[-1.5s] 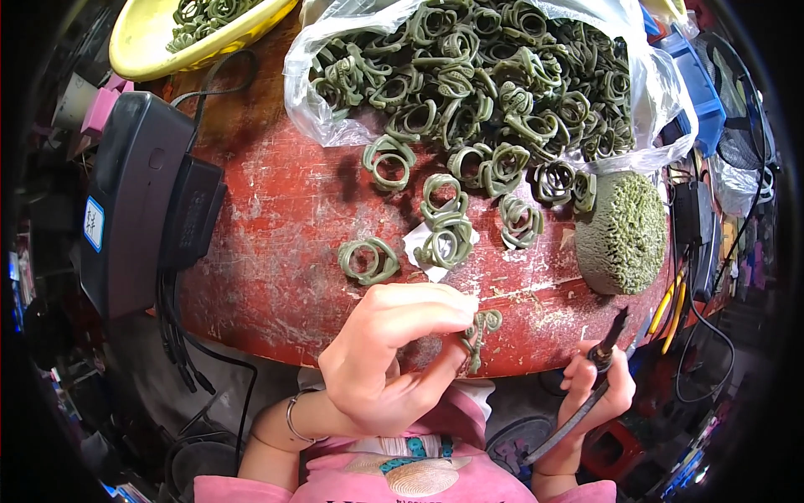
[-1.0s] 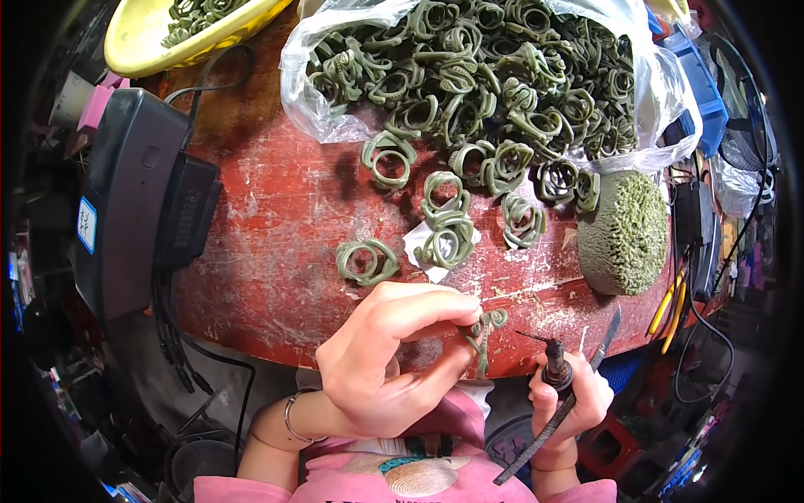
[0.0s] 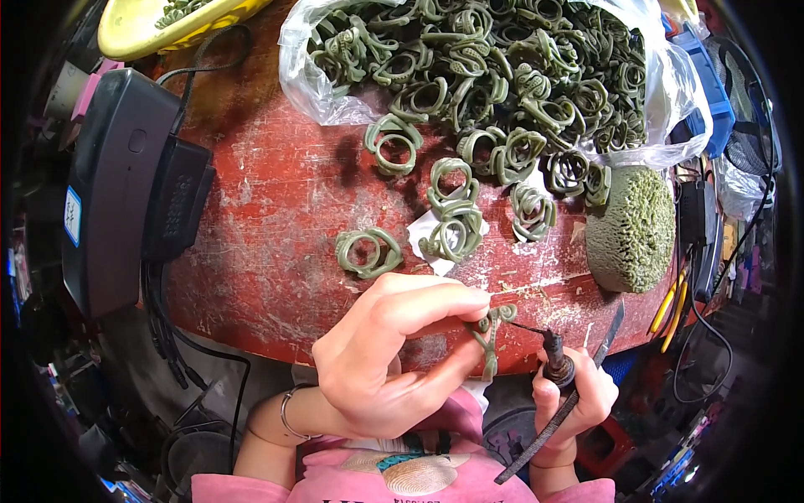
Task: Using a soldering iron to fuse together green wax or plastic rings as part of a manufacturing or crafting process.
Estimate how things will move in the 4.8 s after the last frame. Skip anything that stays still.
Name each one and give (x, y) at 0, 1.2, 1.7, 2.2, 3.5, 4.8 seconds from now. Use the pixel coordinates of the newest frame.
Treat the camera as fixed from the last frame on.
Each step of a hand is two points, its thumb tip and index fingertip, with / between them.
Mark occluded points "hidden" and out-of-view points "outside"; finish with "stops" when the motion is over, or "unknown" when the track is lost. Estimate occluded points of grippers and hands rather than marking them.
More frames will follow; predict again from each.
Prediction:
black soldering iron: (558, 365) (579, 363) (547, 370) stops
thin knife with wrapped handle: (568, 405) (580, 403) (551, 408) stops
left hand: (456, 337)/(459, 293) (470, 334)/(483, 287) (473, 327)/(461, 275) unknown
right hand: (515, 383)/(547, 356) (552, 374)/(567, 355) (508, 389)/(524, 361) (504, 386)/(524, 362) stops

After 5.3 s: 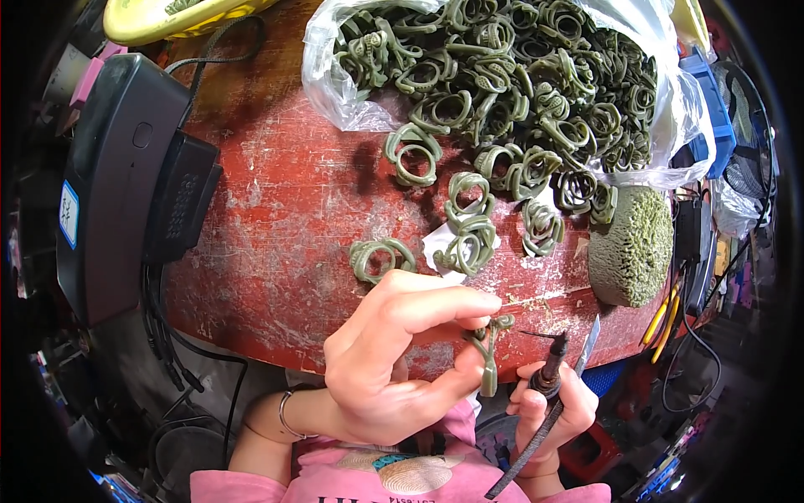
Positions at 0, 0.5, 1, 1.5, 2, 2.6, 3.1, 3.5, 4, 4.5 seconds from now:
left hand: (474, 340)/(482, 288) (479, 343)/(483, 293) (480, 347)/(486, 298) (477, 347)/(482, 298) (479, 346)/(483, 296) (478, 346)/(478, 289) (466, 341)/(483, 320) (468, 344)/(484, 327) (456, 342)/(484, 325) (457, 341)/(482, 325)
right hand: (508, 390)/(528, 371) (517, 390)/(529, 371) (507, 388)/(529, 372) (503, 389)/(530, 371) (513, 390)/(530, 373) (484, 405)/(513, 368) (516, 391)/(536, 368) (503, 393)/(541, 366) (492, 393)/(538, 368) (493, 392)/(539, 367)

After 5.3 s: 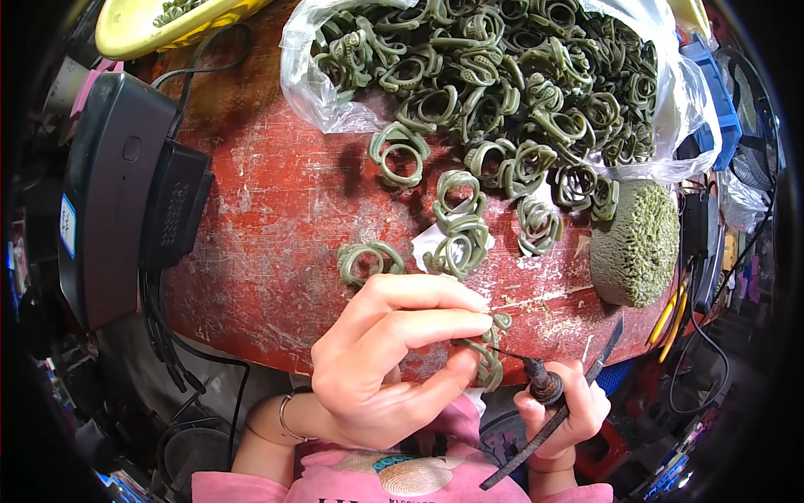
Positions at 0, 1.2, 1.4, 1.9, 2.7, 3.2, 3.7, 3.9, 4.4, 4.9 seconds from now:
green wax ring: (489, 352) (488, 348) (489, 348) (490, 350) (490, 350) (489, 350) (489, 346) (490, 342) (483, 353) (486, 370)
black soldering iron: (544, 384) (555, 387) (553, 386) (548, 384) (549, 383) (546, 382) (561, 382) (564, 381) (564, 371) (547, 370)
left hand: (447, 345)/(471, 326) (451, 345)/(471, 326) (452, 344)/(474, 327) (455, 341)/(473, 325) (455, 342)/(474, 326) (456, 343)/(471, 323) (455, 341)/(473, 325) (451, 339)/(475, 324) (452, 340)/(457, 340) (479, 348)/(468, 344)
right hand: (493, 395)/(540, 369) (530, 386)/(543, 370) (499, 397)/(543, 367) (496, 395)/(539, 368) (494, 395)/(539, 367) (492, 395)/(540, 369) (507, 398)/(542, 369) (513, 397)/(541, 367) (517, 388)/(529, 360) (484, 390)/(513, 347)

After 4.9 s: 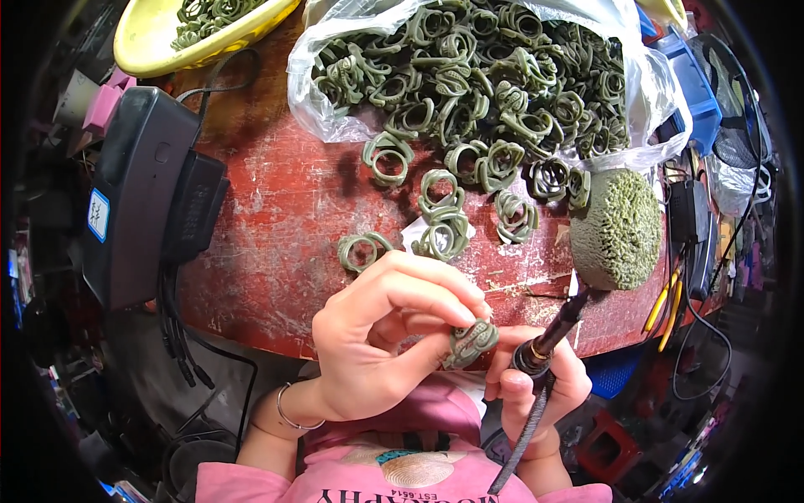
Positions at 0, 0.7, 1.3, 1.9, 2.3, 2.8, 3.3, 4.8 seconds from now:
green wax ring: (470, 343) (502, 317) (485, 309) (489, 306) (487, 306) (488, 306) (489, 304) (515, 309)
black soldering iron: (536, 353) (554, 351) (612, 327) (613, 333) (547, 363) (546, 360) (548, 364) (568, 333)
thin knife with wrapped handle: (539, 402) (532, 397) (594, 382) (598, 383) (559, 399) (559, 397) (561, 396) (553, 379)
left hand: (463, 325)/(451, 317) (498, 367)/(491, 320) (490, 336)/(479, 308) (487, 327)/(484, 307) (485, 328)/(483, 309) (486, 329)/(480, 310) (484, 329)/(481, 309) (491, 332)/(492, 307)
right hand: (477, 375)/(502, 332) (489, 350)/(514, 335) (587, 333)/(600, 331) (591, 335)/(597, 337) (523, 378)/(542, 357) (506, 378)/(540, 357) (505, 379)/(540, 359) (508, 340)/(519, 313)

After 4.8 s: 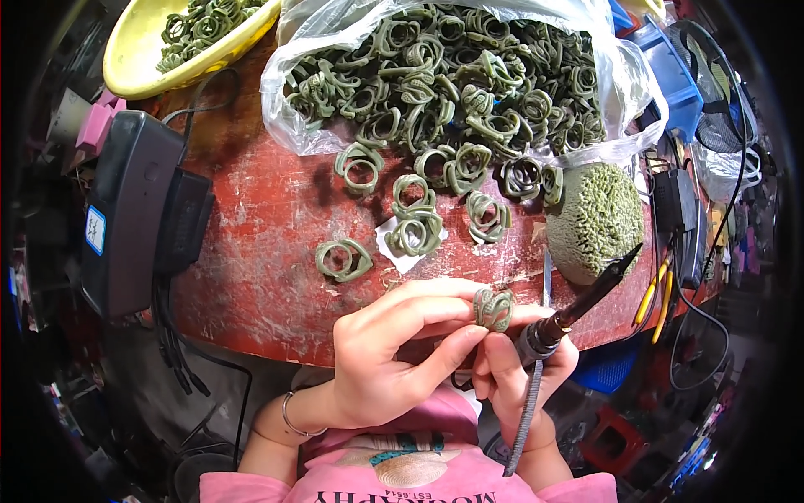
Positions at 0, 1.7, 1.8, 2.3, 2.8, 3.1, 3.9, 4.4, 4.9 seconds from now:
green wax ring: (492, 309) (488, 319) (487, 322) (486, 330) (487, 322) (482, 319) (470, 296) stops
black soldering iron: (548, 331) (559, 336) (560, 332) (567, 334) (564, 314) (565, 321) (529, 361) stops
thin knife with wrapped handle: (535, 377) (543, 381) (545, 377) (548, 376) (546, 368) (552, 373) (547, 396) stops
left hand: (468, 332)/(467, 308) (460, 333)/(471, 275) (465, 328)/(476, 281) (489, 360)/(491, 287) (487, 353)/(502, 297) (480, 354)/(489, 288) (483, 335)/(457, 254) unknown
right hand: (487, 339)/(498, 313) (498, 343)/(501, 324) (505, 339)/(505, 327) (515, 334)/(509, 325) (506, 318)/(509, 298) (514, 330)/(514, 295) (487, 389)/(519, 362) (484, 382)/(518, 361) (483, 382)/(517, 362)

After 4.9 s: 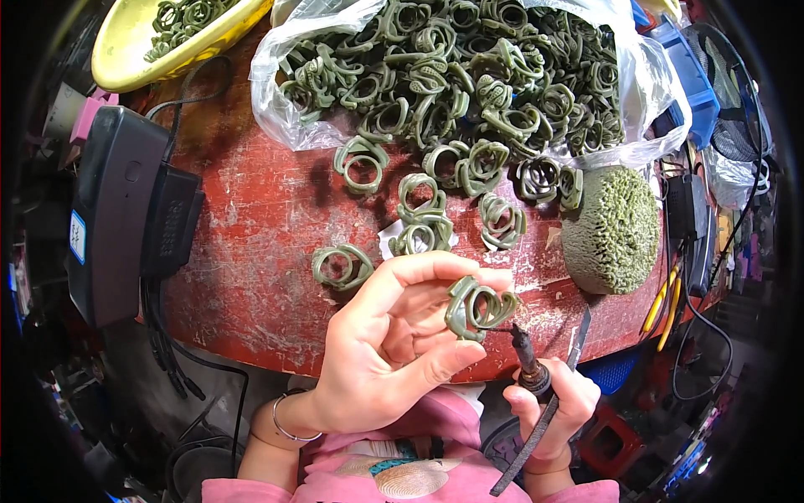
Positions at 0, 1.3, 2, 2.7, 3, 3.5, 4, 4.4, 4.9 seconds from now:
green wax ring: (477, 308) (472, 312) (477, 324) (491, 331) (493, 332) (494, 342) (242, 270) (256, 239) (256, 239)
green wax ring: (342, 268) (342, 268) (342, 268) (342, 268) (342, 268) (342, 268) (342, 268) (342, 268) (401, 368)
black soldering iron: (533, 372) (561, 365) (561, 366) (572, 365) (573, 364) (569, 364) (568, 358) (565, 355) (549, 377)
thin knife with wrapped handle: (551, 404) (560, 410) (558, 408) (559, 417) (557, 417) (553, 415) (553, 409) (552, 405) (545, 428)
left hand: (494, 349)/(464, 261) (480, 346)/(458, 263) (484, 375)/(471, 289) (503, 379)/(481, 281) (501, 368)/(487, 295) (486, 356)/(491, 316) (274, 286)/(219, 241) (343, 291)/(327, 245) (406, 345)/(407, 314)
right hand: (489, 391)/(524, 371) (531, 376)/(527, 366) (529, 375)/(528, 364) (562, 379)/(538, 362) (560, 377)/(536, 360) (556, 379)/(534, 359) (555, 369)/(536, 357) (553, 361)/(535, 355) (514, 385)/(510, 367)

